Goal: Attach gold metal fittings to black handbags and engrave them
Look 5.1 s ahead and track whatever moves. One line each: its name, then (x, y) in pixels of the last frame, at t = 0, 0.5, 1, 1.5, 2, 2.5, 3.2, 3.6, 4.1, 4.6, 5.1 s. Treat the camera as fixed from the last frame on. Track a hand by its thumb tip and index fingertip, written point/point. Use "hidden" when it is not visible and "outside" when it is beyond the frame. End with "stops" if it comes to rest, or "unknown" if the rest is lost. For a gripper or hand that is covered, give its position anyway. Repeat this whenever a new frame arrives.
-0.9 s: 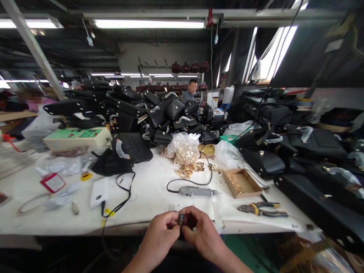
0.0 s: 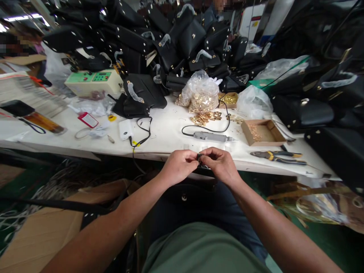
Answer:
black handbag: (192, 190) (203, 187) (195, 178) (198, 172) (198, 172) (198, 171) (199, 170) (199, 167) (200, 169) (200, 164) (201, 163)
small gold metal fitting: (199, 158) (200, 167) (198, 156) (198, 149) (198, 148) (198, 150) (198, 150) (199, 148) (197, 149) stops
left hand: (198, 164)/(202, 162) (200, 170)/(203, 172) (198, 161)/(201, 161) (193, 155)/(198, 153) (194, 156)/(199, 153) (194, 157)/(200, 153) (196, 159)/(200, 153) (196, 159)/(199, 154) (194, 157)/(199, 153) (193, 155)/(198, 152) (193, 155)/(198, 152)
right hand: (199, 157)/(200, 157) (202, 168)/(200, 170) (199, 155)/(198, 158) (197, 146)/(198, 148) (199, 147)/(198, 148) (201, 147)/(199, 147) (200, 149)/(199, 148) (201, 149)/(199, 148) (206, 139)/(204, 138) (225, 114)/(223, 115) (230, 113)/(230, 113)

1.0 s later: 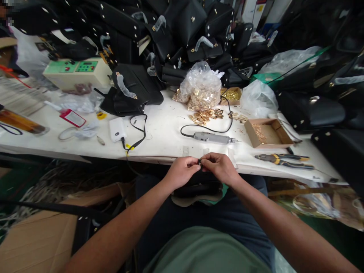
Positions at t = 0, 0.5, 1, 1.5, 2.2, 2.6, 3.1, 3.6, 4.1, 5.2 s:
black handbag: (197, 187) (200, 180) (200, 179) (200, 178) (201, 176) (201, 173) (202, 176) (202, 170) (203, 169) (203, 174)
small gold metal fitting: (200, 162) (199, 153) stops
left hand: (200, 167)/(203, 167) (194, 160)/(199, 157) (195, 160)/(200, 157) (194, 162)/(202, 157) (197, 164)/(201, 157) (197, 163)/(200, 158) stops
right hand: (201, 160)/(200, 163) (198, 150)/(199, 152) (201, 150)/(198, 151) (202, 149)/(200, 149) (201, 152)/(200, 151) (202, 152)/(200, 150) (208, 142)/(206, 141) (227, 112)/(225, 113) (233, 111)/(232, 111) (235, 115)/(233, 115)

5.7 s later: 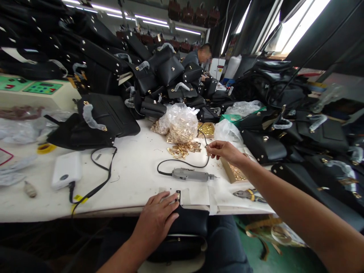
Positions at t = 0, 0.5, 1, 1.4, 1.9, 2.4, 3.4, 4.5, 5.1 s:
gold rectangular metal plate: (207, 148) (183, 197) (180, 196) stops
right hand: (208, 150)/(208, 151) (182, 192)/(184, 194) (179, 191)/(181, 194) (180, 191)/(181, 193) (181, 194)/(181, 195) (180, 196)/(179, 196) (180, 201)/(180, 196) stops

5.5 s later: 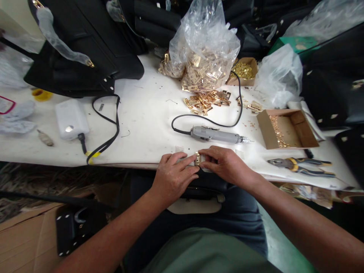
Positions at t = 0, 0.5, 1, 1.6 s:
left hand: (196, 174)/(198, 169) (196, 174)/(199, 164) stops
right hand: (202, 163)/(199, 160) (203, 163)/(197, 157) (203, 163)/(197, 157) (218, 143)/(221, 131)

